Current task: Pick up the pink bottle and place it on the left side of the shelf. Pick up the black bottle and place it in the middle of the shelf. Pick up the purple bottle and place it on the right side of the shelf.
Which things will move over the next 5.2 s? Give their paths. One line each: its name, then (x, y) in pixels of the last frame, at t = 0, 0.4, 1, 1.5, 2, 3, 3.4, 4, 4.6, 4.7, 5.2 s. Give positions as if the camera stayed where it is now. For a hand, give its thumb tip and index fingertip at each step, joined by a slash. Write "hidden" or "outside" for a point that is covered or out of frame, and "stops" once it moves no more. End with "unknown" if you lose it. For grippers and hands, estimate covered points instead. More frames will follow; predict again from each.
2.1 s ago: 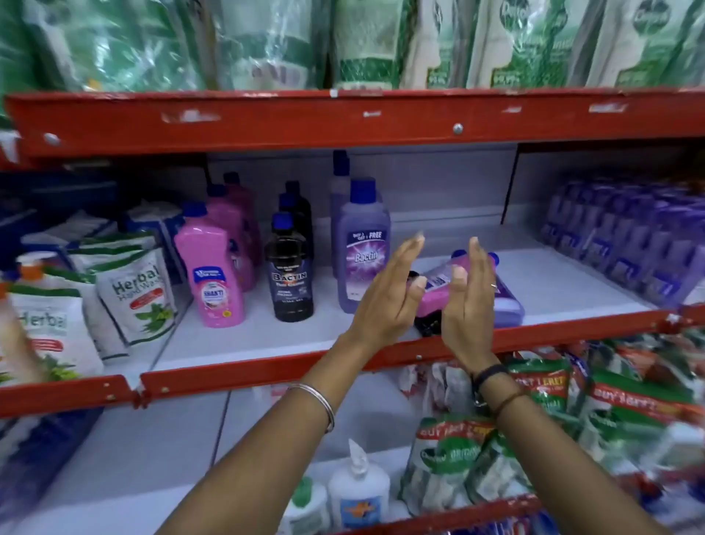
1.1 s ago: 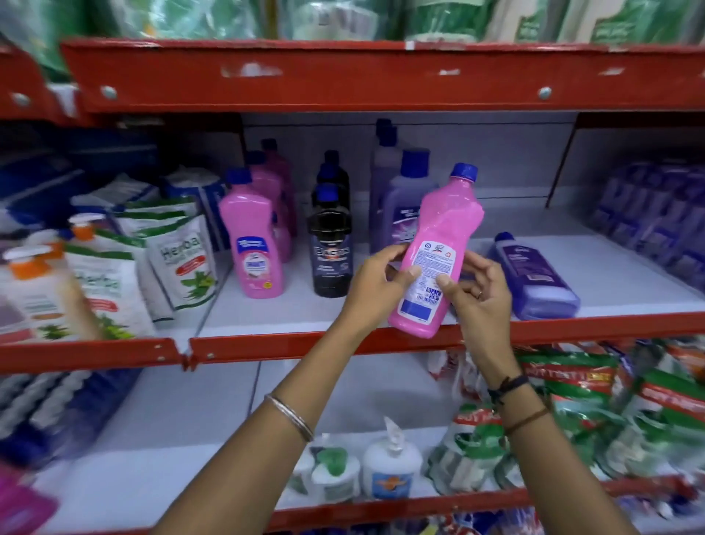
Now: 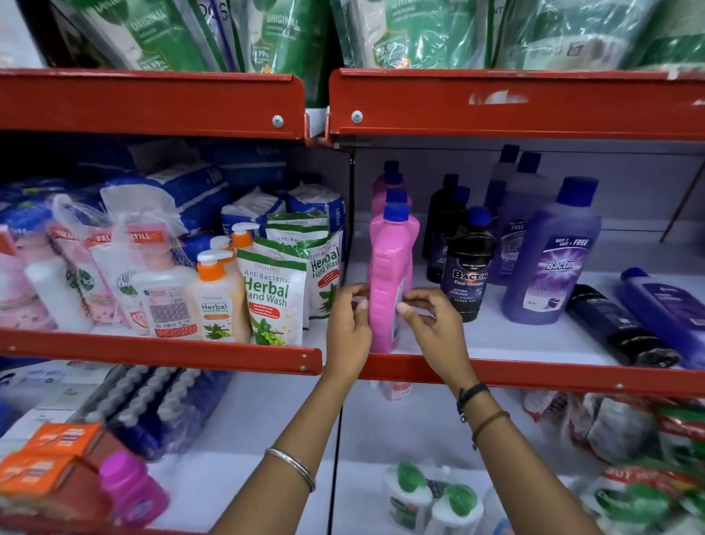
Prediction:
black Bactin bottle with blue cap: (617, 324) (617, 324) (617, 324) (615, 322) (641, 287) (481, 293) stops
purple Bactin bottle with blue cap: (669, 314) (669, 314) (669, 314) (669, 314) (669, 314) (669, 314) (669, 314) (669, 314) (663, 321) (660, 322) (643, 282)
left hand: (364, 301)/(369, 286) (380, 304)/(364, 283) (474, 325)/(466, 302) (615, 323)/(593, 324) (614, 320)/(599, 274) (462, 320)/(459, 288) (455, 327)/(448, 297) (575, 330)/(579, 309) (696, 323)/(653, 317) (687, 325)/(653, 318) (661, 317)/(631, 280)
right hand: (399, 306)/(405, 294) (398, 307)/(401, 287) (552, 309)/(552, 297) (639, 320)/(642, 322) (651, 304)/(655, 284) (486, 320)/(479, 299) (495, 314)/(490, 299) (619, 311)/(624, 296) (704, 313)/outside (699, 317)/(698, 339) (696, 308)/(703, 284)

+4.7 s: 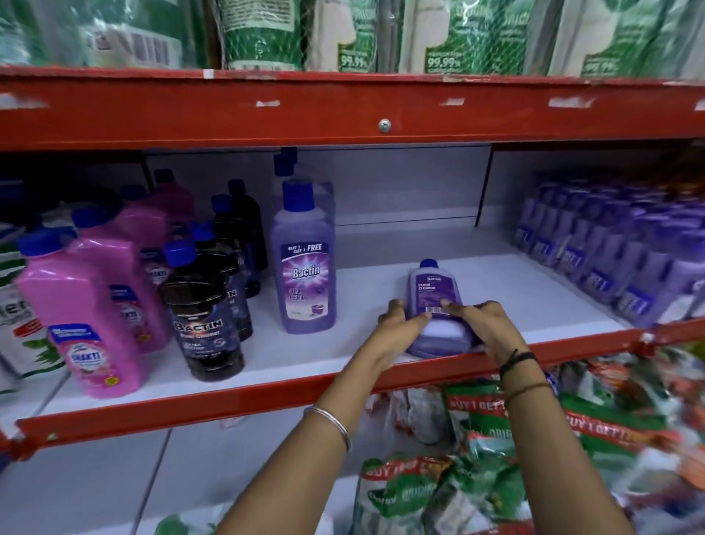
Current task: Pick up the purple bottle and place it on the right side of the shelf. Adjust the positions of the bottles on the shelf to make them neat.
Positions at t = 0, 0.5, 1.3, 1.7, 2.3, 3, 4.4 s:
purple Bactin bottle with blue cap: (437, 308) (393, 278) (317, 291) (313, 290) (307, 299) stops
left hand: (431, 313)/(415, 309) (389, 313)/(369, 279) (289, 337)/(292, 305) (334, 365)/(296, 302) (244, 306)/(281, 293) (244, 349)/(263, 302) outside
right hand: (441, 304)/(449, 323) (405, 302)/(422, 276) (338, 321)/(342, 307) (311, 331)/(332, 301) (354, 301)/(349, 296) (375, 321)/(346, 310) (107, 391)/(109, 346)

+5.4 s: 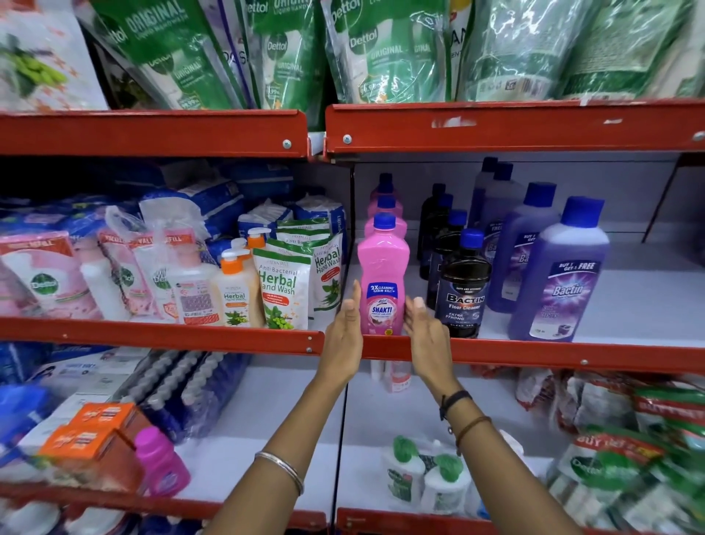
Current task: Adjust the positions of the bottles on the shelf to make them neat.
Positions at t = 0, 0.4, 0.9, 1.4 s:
left hand: (355, 296)/(362, 274) (371, 313)/(367, 288) (448, 301)/(434, 291) (496, 324)/(490, 296)
right hand: (417, 299)/(390, 310) (451, 312)/(435, 293) (507, 303)/(481, 294) (596, 325)/(573, 297)

